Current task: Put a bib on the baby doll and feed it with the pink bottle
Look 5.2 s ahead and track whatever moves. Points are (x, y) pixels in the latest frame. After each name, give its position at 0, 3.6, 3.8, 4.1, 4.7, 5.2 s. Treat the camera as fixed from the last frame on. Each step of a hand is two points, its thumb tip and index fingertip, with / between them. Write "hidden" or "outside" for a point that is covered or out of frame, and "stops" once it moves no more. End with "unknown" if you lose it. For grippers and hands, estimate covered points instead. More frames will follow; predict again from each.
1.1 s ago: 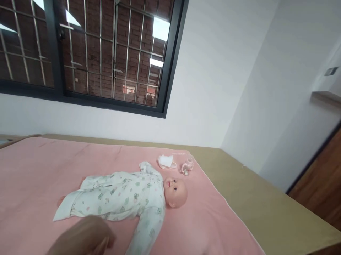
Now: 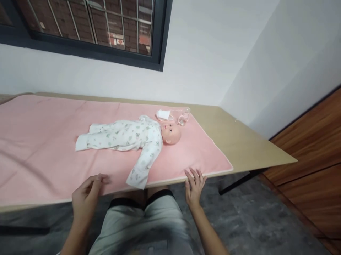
pink baby bottle with handles: (183, 118) (183, 118) (184, 116) (185, 117) (173, 103) (157, 107)
clear bottle cap: (187, 112) (187, 112) (188, 111) (188, 111) (181, 94) (164, 95)
right hand: (186, 181)/(184, 173) (187, 111)/(195, 110) (183, 111)/(192, 110) (184, 113)/(188, 112) (176, 100)/(179, 94) (158, 99)/(161, 92)

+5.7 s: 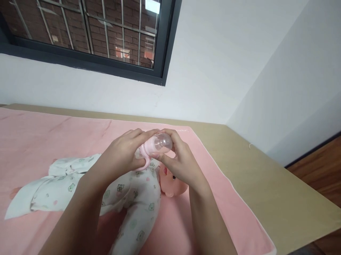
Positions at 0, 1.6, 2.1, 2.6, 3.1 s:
pink baby bottle with handles: (146, 151) (119, 140) (112, 132) (110, 139) (108, 140)
clear bottle cap: (163, 142) (188, 151) stops
left hand: (136, 156)/(157, 134) (129, 150)/(124, 136) (122, 139)/(113, 127) (113, 145)/(110, 135) (111, 144)/(109, 136)
right hand: (150, 153)/(156, 136) (187, 153)/(194, 146) (187, 150)/(193, 147) stops

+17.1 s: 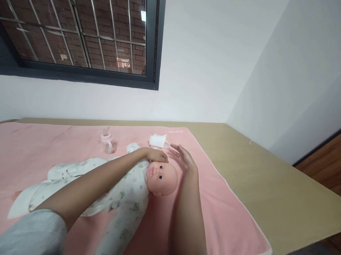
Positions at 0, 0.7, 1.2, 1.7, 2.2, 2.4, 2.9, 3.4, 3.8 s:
small white cloth: (158, 140) (158, 140) (158, 140) (158, 140) (158, 140) (163, 142) (143, 150) (126, 171) (123, 166)
right hand: (178, 145)/(173, 145) (167, 147)/(165, 145) (166, 147)/(165, 146) (166, 147)/(164, 146) (165, 147)/(164, 144) (170, 141)/(170, 140) (145, 143)/(146, 139) (131, 155)/(125, 150) (127, 154)/(132, 131)

